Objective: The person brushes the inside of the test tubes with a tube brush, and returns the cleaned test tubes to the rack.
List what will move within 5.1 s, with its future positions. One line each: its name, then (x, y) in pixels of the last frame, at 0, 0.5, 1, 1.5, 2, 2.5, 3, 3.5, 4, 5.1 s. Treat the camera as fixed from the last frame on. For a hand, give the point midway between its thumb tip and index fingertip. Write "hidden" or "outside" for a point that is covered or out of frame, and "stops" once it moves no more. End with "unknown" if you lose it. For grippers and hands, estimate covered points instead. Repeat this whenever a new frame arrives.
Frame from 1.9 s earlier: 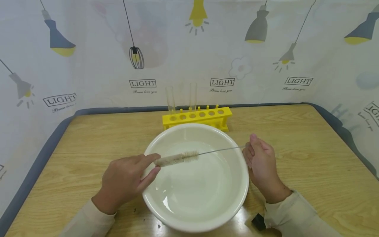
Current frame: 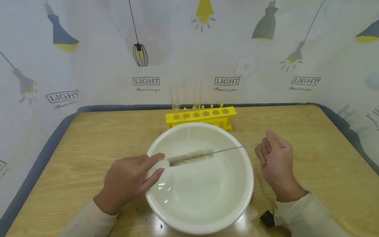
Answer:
wire-handled tube brush: (217, 151) (218, 154) (213, 152) (212, 154) (208, 153) (204, 154) (202, 154) (202, 152) (201, 151) (207, 153)
right hand: (267, 141) (267, 139) (262, 140) (260, 140) (257, 142) (254, 144) (253, 145) (252, 145) (252, 146) (255, 143)

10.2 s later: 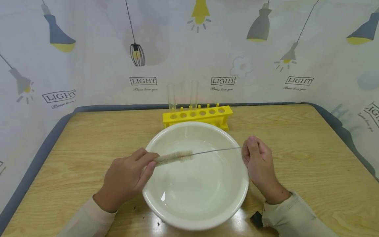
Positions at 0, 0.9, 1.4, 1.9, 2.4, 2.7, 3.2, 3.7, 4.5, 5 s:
wire-handled tube brush: (197, 153) (192, 157) (189, 157) (188, 157) (191, 157) (193, 156) (194, 156) (195, 155) (197, 154) (198, 154)
right hand: (246, 145) (242, 148) (238, 149) (236, 153) (240, 150) (243, 148) (243, 146) (244, 146) (247, 144) (248, 144)

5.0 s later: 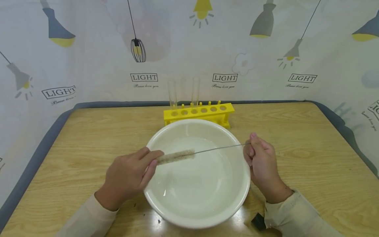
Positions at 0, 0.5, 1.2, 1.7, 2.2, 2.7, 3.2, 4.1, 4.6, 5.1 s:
wire-handled tube brush: (200, 152) (199, 152) (199, 152) (201, 152) (203, 151) (206, 150) (208, 149) (211, 149) stops
right hand: (250, 143) (250, 143) (250, 142) (251, 142) (253, 142) (254, 141) (255, 141) (257, 138) stops

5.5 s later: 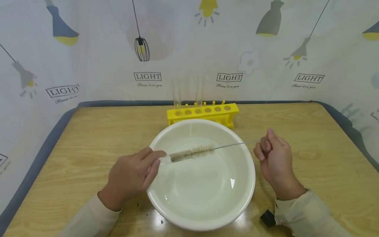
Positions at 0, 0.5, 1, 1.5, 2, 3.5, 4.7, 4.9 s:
wire-handled tube brush: (218, 148) (219, 148) (220, 147) (220, 148) (219, 147) (222, 146) (235, 138) (234, 137)
right hand: (267, 138) (269, 138) (269, 138) (269, 138) (265, 139) (269, 138) (281, 130) (281, 130)

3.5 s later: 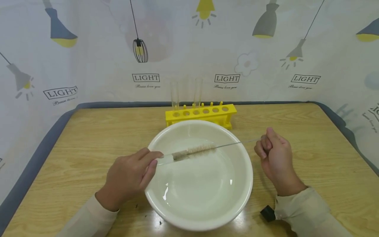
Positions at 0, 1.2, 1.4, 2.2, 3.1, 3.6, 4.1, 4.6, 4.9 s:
wire-handled tube brush: (220, 146) (233, 138) (232, 138) (227, 141) (226, 141) (223, 143) stops
clear glass test tube: (166, 159) (164, 153) (164, 153) (160, 125) (178, 80) (176, 91) (176, 102) stops
left hand: (161, 157) (158, 153) (158, 153) (154, 130) (188, 67) (188, 78) (190, 93) (189, 106) (189, 107)
right hand: (267, 137) (279, 130) (278, 130) (274, 131) (273, 132) (270, 133) (269, 133) unknown

